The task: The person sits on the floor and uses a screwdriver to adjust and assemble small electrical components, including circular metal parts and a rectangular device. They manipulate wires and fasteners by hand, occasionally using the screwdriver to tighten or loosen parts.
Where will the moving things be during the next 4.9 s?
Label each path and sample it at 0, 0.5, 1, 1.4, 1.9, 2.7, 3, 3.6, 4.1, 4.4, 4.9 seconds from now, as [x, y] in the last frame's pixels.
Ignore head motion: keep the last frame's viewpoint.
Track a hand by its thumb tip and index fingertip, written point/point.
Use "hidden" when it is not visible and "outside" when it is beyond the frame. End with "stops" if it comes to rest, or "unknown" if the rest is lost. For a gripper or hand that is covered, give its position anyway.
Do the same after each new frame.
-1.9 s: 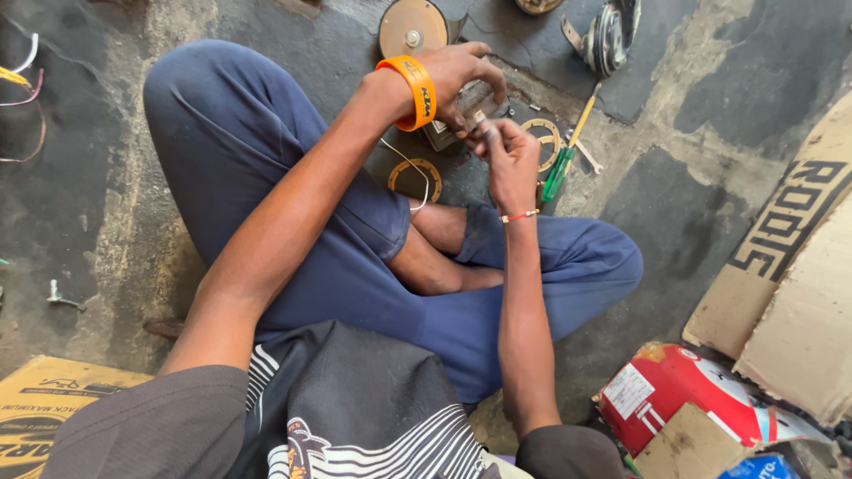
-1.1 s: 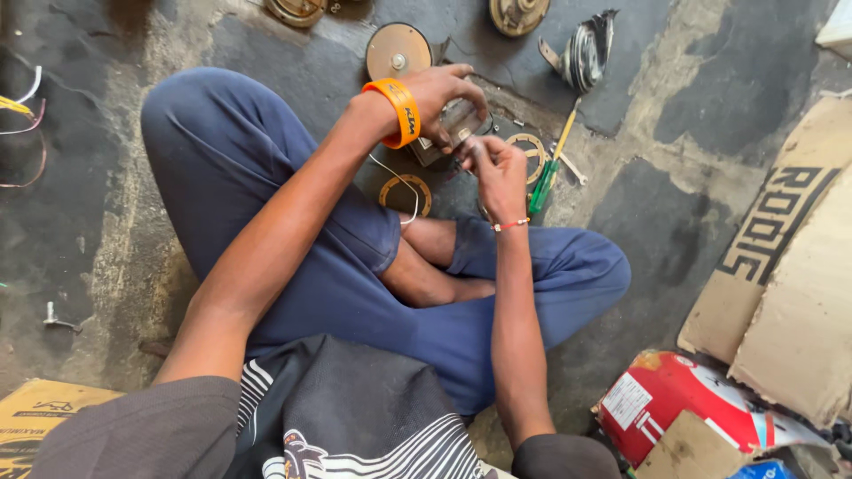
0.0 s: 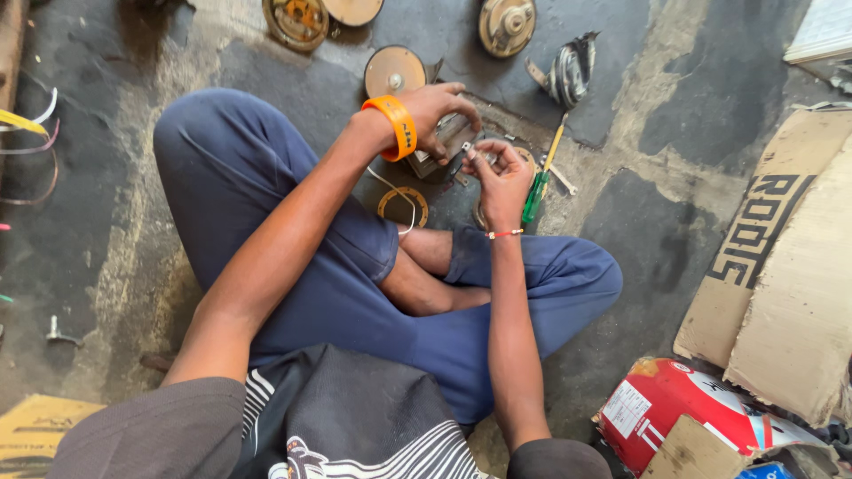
left hand: [438, 162]/[475, 126] [442, 162]/[477, 128] [445, 163]/[478, 127] [450, 158]/[483, 125] [453, 157]/[483, 123] [450, 162]/[482, 126] stops
right hand: [474, 151]/[476, 147] [468, 148]/[461, 161] [470, 150]/[462, 163] [466, 149]/[459, 160] [470, 144]/[464, 156] [468, 150]/[462, 157] [471, 149]/[464, 159] [471, 145]/[464, 159] [465, 151]/[459, 165] [469, 146]/[464, 164] [477, 147]/[467, 158]

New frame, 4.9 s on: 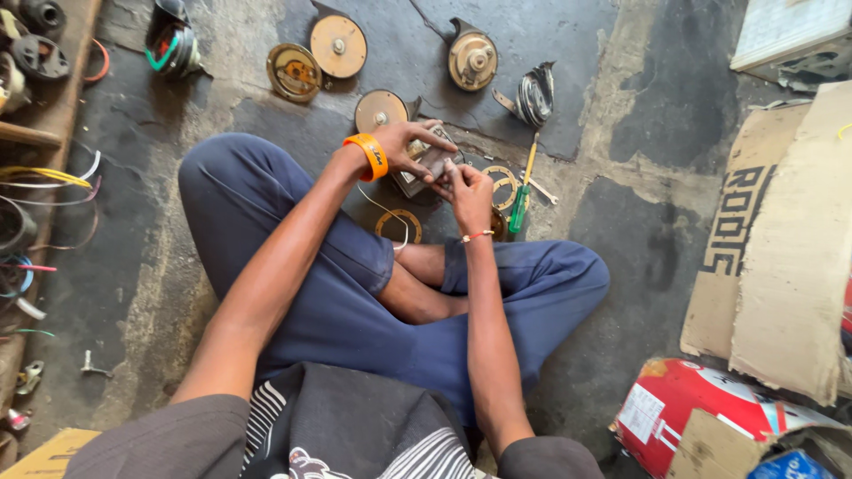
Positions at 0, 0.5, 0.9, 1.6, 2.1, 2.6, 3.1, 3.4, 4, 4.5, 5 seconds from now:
small flat metal contact strip: [449, 165] [447, 164] [448, 164] [455, 164] [468, 152] [444, 164] [432, 165] [437, 159] [427, 168] [468, 163] [441, 160]
right hand: [448, 168]/[439, 179] [445, 167]/[440, 180] [445, 168]/[438, 179] [450, 164]/[443, 172] [466, 155]/[463, 173] [452, 169]/[451, 166] [438, 173]/[436, 177] [441, 169]/[441, 173] [441, 169]/[444, 175] [469, 169]/[469, 156] [453, 165]/[453, 158]

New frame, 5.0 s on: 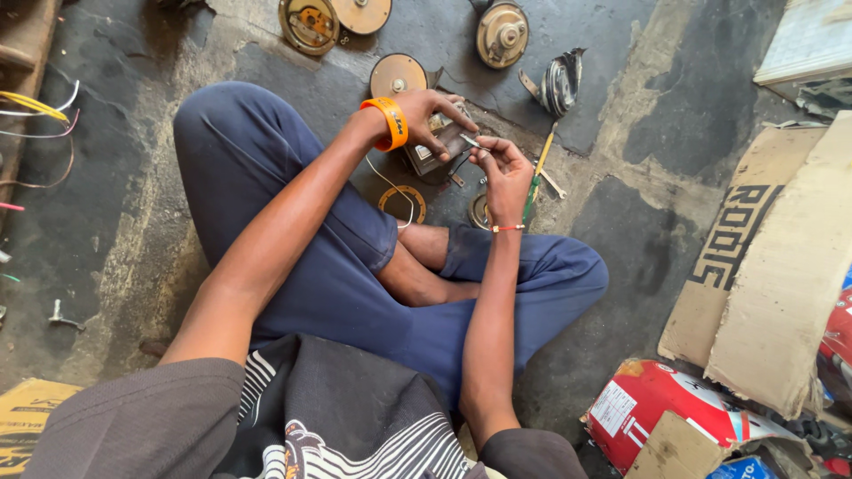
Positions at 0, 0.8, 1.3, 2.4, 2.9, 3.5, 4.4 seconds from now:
small flat metal contact strip: [470, 141] [463, 147] [461, 150] [457, 153] [472, 140] [451, 153] [453, 154]
right hand: [482, 147]/[483, 140] [465, 149]/[469, 155] [460, 150]/[453, 159] [469, 154]/[466, 156] stops

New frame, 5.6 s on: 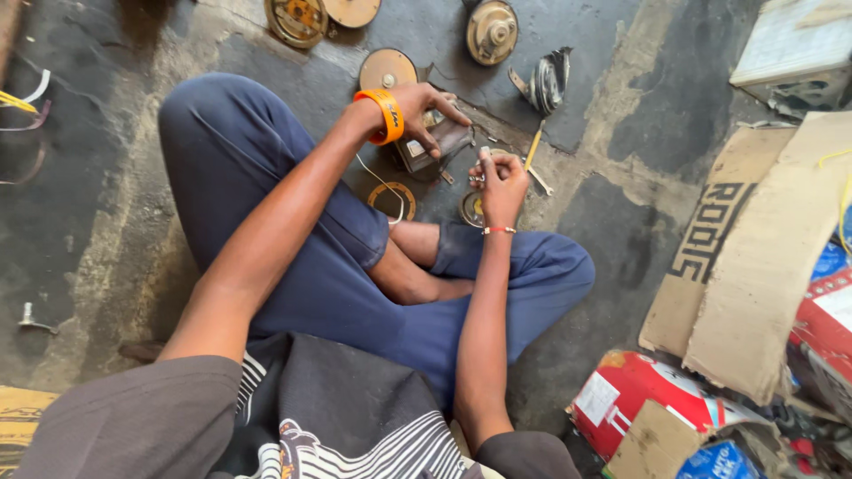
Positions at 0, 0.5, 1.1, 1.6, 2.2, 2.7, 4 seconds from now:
small flat metal contact strip: [483, 156] [471, 156] [443, 135] [449, 137] [475, 163] [465, 164] [465, 164]
right hand: [481, 148]/[484, 156] [476, 158]/[482, 141] [453, 140]/[457, 148] [456, 147]/[460, 156] [487, 166]/[488, 165] [497, 169]/[499, 167] [475, 148]/[475, 142]

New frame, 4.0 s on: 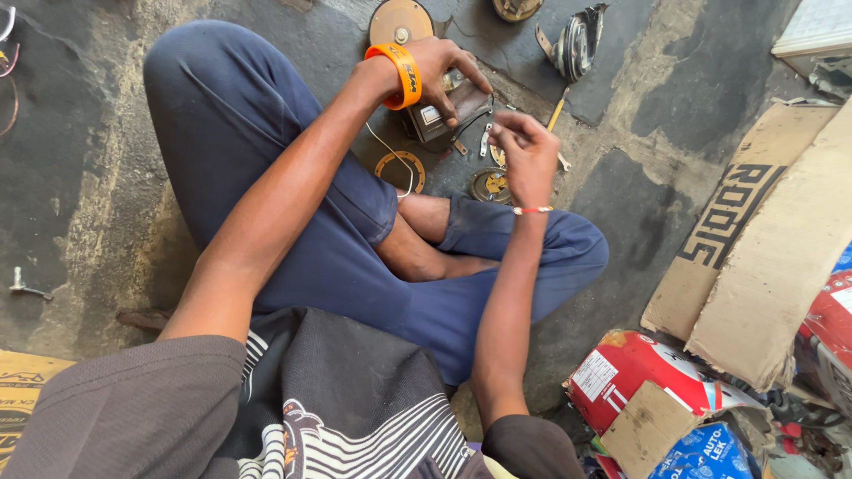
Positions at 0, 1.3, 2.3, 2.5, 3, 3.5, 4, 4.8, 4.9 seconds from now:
right hand: [497, 123]/[497, 116] [459, 109]/[463, 112] [491, 100]/[494, 99] [475, 97]/[481, 89] [469, 95]/[470, 95] [459, 104]/[464, 102] [468, 98]/[473, 100] [469, 104]/[475, 106] [462, 107]/[468, 108]

